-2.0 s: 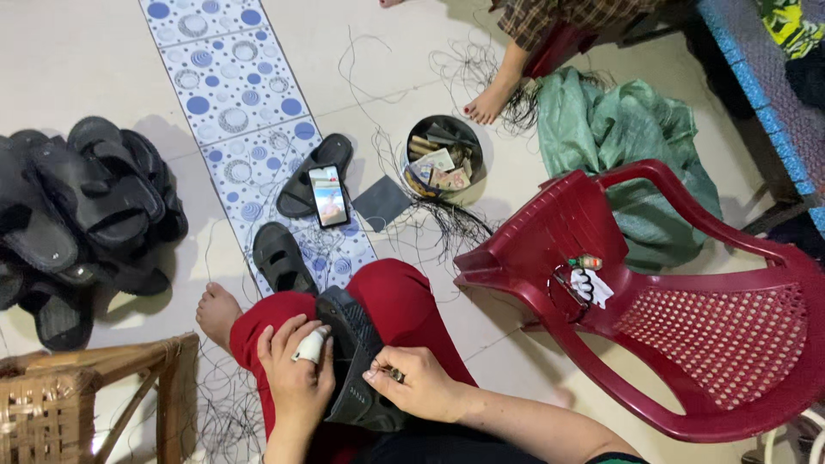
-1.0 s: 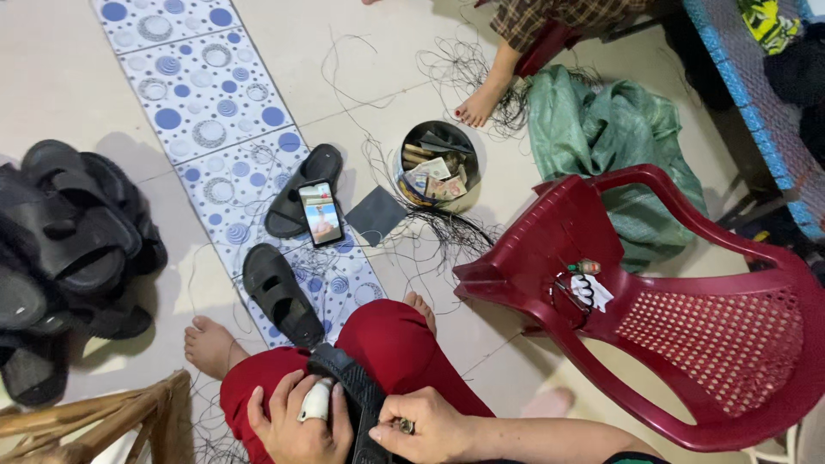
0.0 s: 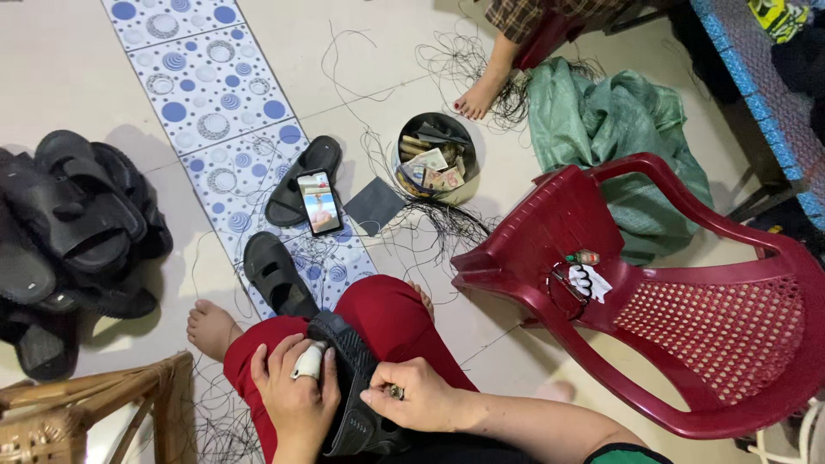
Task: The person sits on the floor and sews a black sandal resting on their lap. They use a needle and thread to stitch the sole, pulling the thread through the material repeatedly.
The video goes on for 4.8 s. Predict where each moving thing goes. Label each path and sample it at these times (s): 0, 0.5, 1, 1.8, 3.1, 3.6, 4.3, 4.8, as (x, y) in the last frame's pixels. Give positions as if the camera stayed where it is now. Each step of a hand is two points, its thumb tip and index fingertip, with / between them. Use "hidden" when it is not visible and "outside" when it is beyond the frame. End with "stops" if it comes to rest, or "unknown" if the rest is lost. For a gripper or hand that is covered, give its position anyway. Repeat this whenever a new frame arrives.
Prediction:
sewing awl: (392, 391) (389, 387) (389, 386) (392, 390) (416, 398) (409, 415) (436, 355) (672, 230)
left hand: (330, 349)/(320, 345) (316, 351)/(299, 339) (316, 350)/(303, 342) (319, 353)/(303, 338) (321, 349)/(316, 342) (321, 349)/(317, 343) (340, 396)/(337, 390) (200, 416)/(175, 419)
right hand: (365, 393)/(379, 397) (361, 390)/(375, 394) (362, 390)/(375, 393) (365, 393)/(376, 396) (381, 424)/(384, 388) (380, 428)/(381, 432) (411, 342)/(408, 345) (680, 210)/(688, 206)

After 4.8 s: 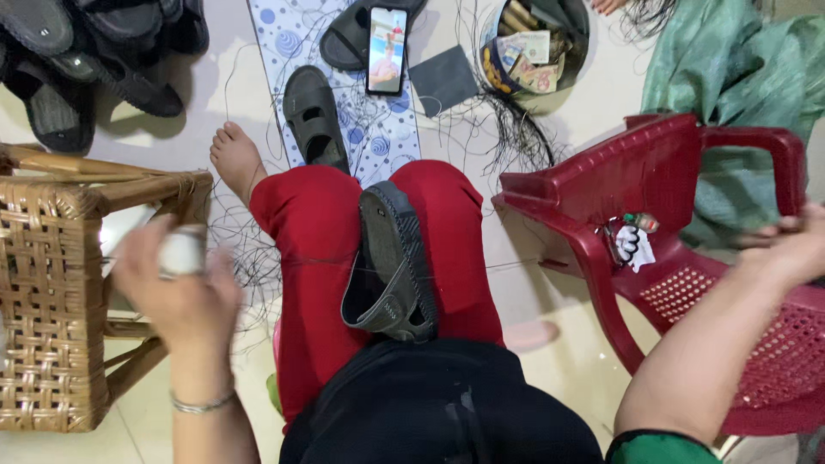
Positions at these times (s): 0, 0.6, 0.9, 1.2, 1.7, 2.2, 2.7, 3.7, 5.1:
sewing awl: (781, 229) (465, 305) (441, 300) (455, 293) (461, 291) (497, 276) (456, 272) (457, 259) (537, 255)
black sewing thread: (322, 263) (345, 269) (359, 272) (412, 291) (357, 267) (365, 268) (307, 283) (307, 283) (453, 280)
left hand: (226, 241)/(199, 235) (321, 298)/(359, 294) (296, 201)/(337, 225) (309, 189)/(346, 214) (299, 194)/(337, 222) (327, 265)/(302, 242) (410, 313)/(371, 322) (416, 311)/(405, 316) (337, 259)/(325, 227)
right hand: (807, 211)/(820, 210) (439, 301)/(431, 295) (410, 299)/(394, 315) (431, 279)/(425, 311) (436, 279)/(428, 305) (478, 272)/(461, 249) (450, 283)/(421, 274) (457, 277)/(430, 271) (516, 271)/(489, 238)

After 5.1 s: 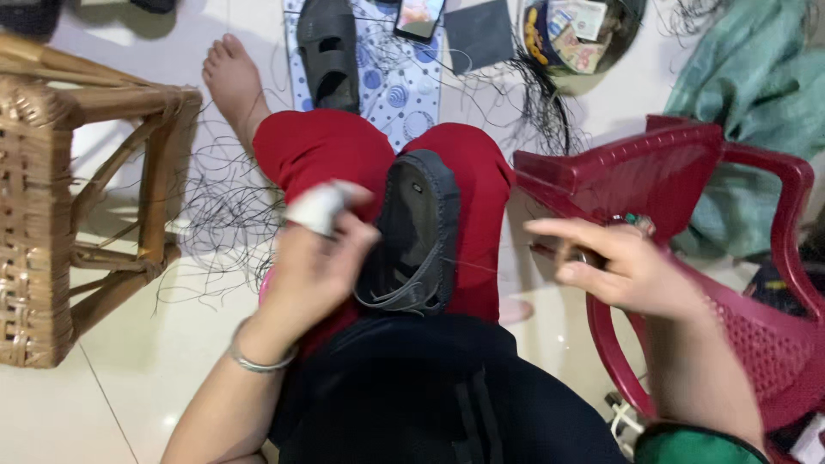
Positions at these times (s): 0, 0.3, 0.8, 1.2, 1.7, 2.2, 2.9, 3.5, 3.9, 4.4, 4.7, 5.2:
black sandal: (412, 235) (412, 235) (420, 241) (415, 238) (415, 238) (415, 238) (415, 238) (403, 221) (402, 220) (401, 216) (400, 217) (403, 226)
sewing awl: (583, 256) (517, 268) (478, 256) (752, 194) (503, 288) (506, 252) (484, 253) (475, 246) stops
black sewing thread: (483, 267) (404, 248) (448, 255) (492, 255) (340, 151) (335, 202) hidden hidden hidden hidden hidden hidden
left hand: (365, 228)/(357, 190) (376, 254)/(356, 218) (402, 267)/(396, 241) (331, 311)/(275, 322) (283, 81)/(297, 56) (144, 48)/(175, 55) (314, 186)/(316, 167) (403, 247)/(392, 222) stops
right hand: (557, 270)/(531, 229) (489, 273)/(487, 286) (474, 251)/(482, 257) (737, 178)/(733, 183) (474, 281)/(472, 269) (485, 243)/(477, 262) (462, 242)/(460, 229) (455, 235)/(460, 232) stops

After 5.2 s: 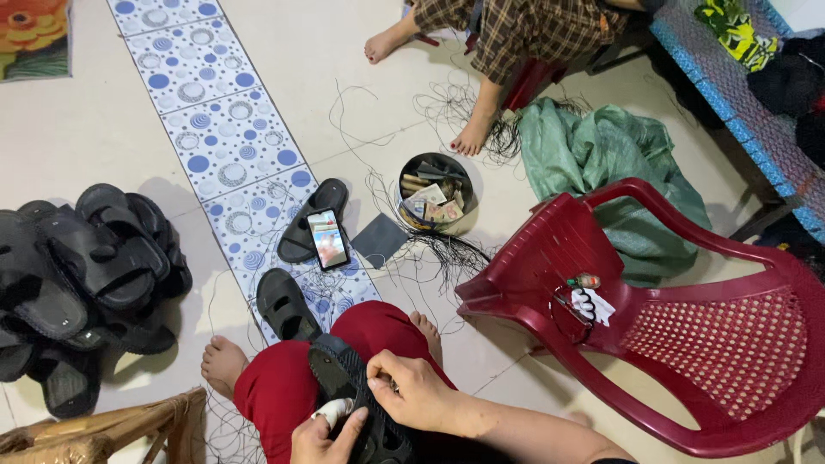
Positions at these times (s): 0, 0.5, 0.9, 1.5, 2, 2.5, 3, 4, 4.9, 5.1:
sewing awl: (391, 383) (390, 378) (391, 384) (405, 382) (403, 385) (398, 395) (375, 398) (412, 397) (409, 411) (473, 316)
black sewing thread: hidden hidden hidden hidden (294, 434) hidden hidden (389, 410) (395, 419) (402, 361)
left hand: (361, 411)/(352, 399) (362, 413)/(353, 402) (365, 418)/(337, 439) (369, 417)/(330, 452) (383, 435)/(365, 422) (383, 425)/(373, 433) (329, 442)/(327, 432) (350, 410)/(332, 396) (358, 415)/(342, 397) (288, 413)/(274, 407)
right hand: (373, 379)/(374, 375) (374, 378)/(375, 375) (374, 381)/(376, 379) (382, 376)/(381, 373) (400, 394)/(377, 384) (400, 399)/(378, 396) (376, 409)/(370, 387) (388, 401)/(389, 383) (402, 396)/(390, 390) (455, 314)/(461, 321)

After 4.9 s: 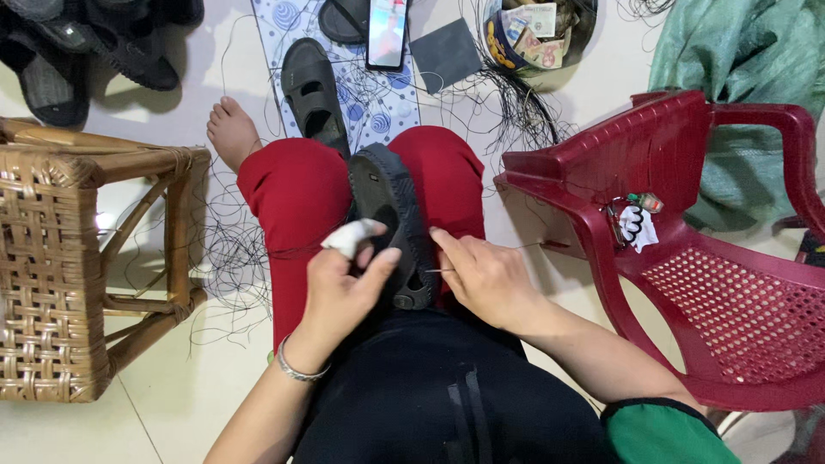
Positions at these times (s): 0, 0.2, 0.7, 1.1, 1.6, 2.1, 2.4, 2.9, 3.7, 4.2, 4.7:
sewing awl: (450, 269) (557, 199) (698, 166) (484, 249) (476, 229) (465, 239) (466, 239) (441, 236) (480, 233) (493, 219) (476, 234)
black sewing thread: (432, 271) (461, 216) (505, 241) (428, 247) (354, 232) (294, 244) (294, 244) (294, 244) (428, 236) (437, 242) hidden
left hand: (394, 253)/(382, 228) (317, 220)/(304, 209) (375, 246)/(347, 239) (289, 251)/(339, 250) (260, 180)/(294, 215) (407, 270)/(385, 242) (414, 279)/(397, 264) (414, 266)/(401, 286) (393, 245)/(391, 226) (394, 240)/(375, 212) (416, 239)/(386, 258)
right hand: (447, 252)/(436, 241) (537, 188)/(538, 198) (689, 160)/(683, 146) (450, 261)/(445, 260) (453, 217)/(444, 238) (460, 251)/(431, 241) (460, 251)/(429, 242) (441, 247)/(429, 245) (478, 232)/(460, 212) (474, 229)/(468, 245) (444, 235)/(446, 238)

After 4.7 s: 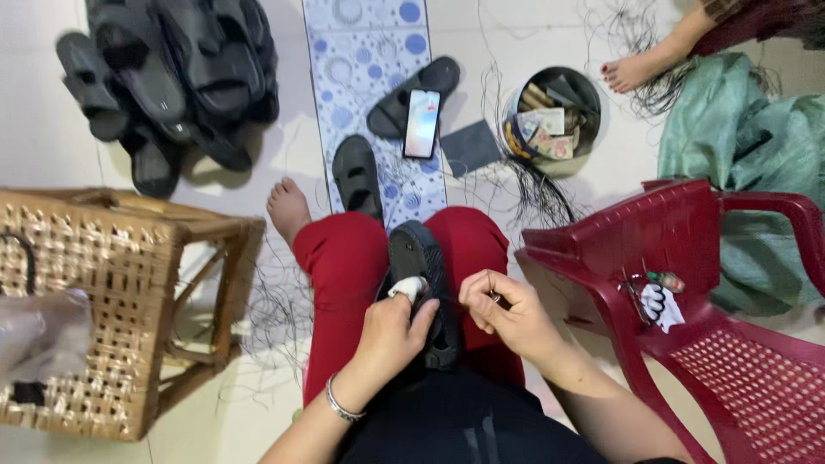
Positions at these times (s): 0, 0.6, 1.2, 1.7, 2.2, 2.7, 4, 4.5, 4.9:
sewing awl: (492, 296) (474, 291) (495, 303) (494, 296) (515, 281) (470, 309) hidden (470, 322) (475, 274)
black sewing thread: hidden hidden hidden (377, 273) (469, 285) hidden (530, 318) (367, 271) (357, 267)
left hand: (440, 301)/(413, 317) (368, 172)/(356, 193) (408, 309)/(405, 291) (367, 268)/(360, 251) (410, 297)/(412, 282) (410, 294)/(408, 278) (363, 329)/(328, 338) (349, 225)/(358, 207) (276, 206)/(293, 210)
right hand: (465, 297)/(466, 299) (446, 293)/(442, 289) (463, 294)/(467, 308) (466, 292)/(464, 302) (498, 283)/(495, 297) (442, 316)/(444, 325) (766, 256)/(778, 251) (455, 322)/(451, 314) (464, 264)/(460, 302)

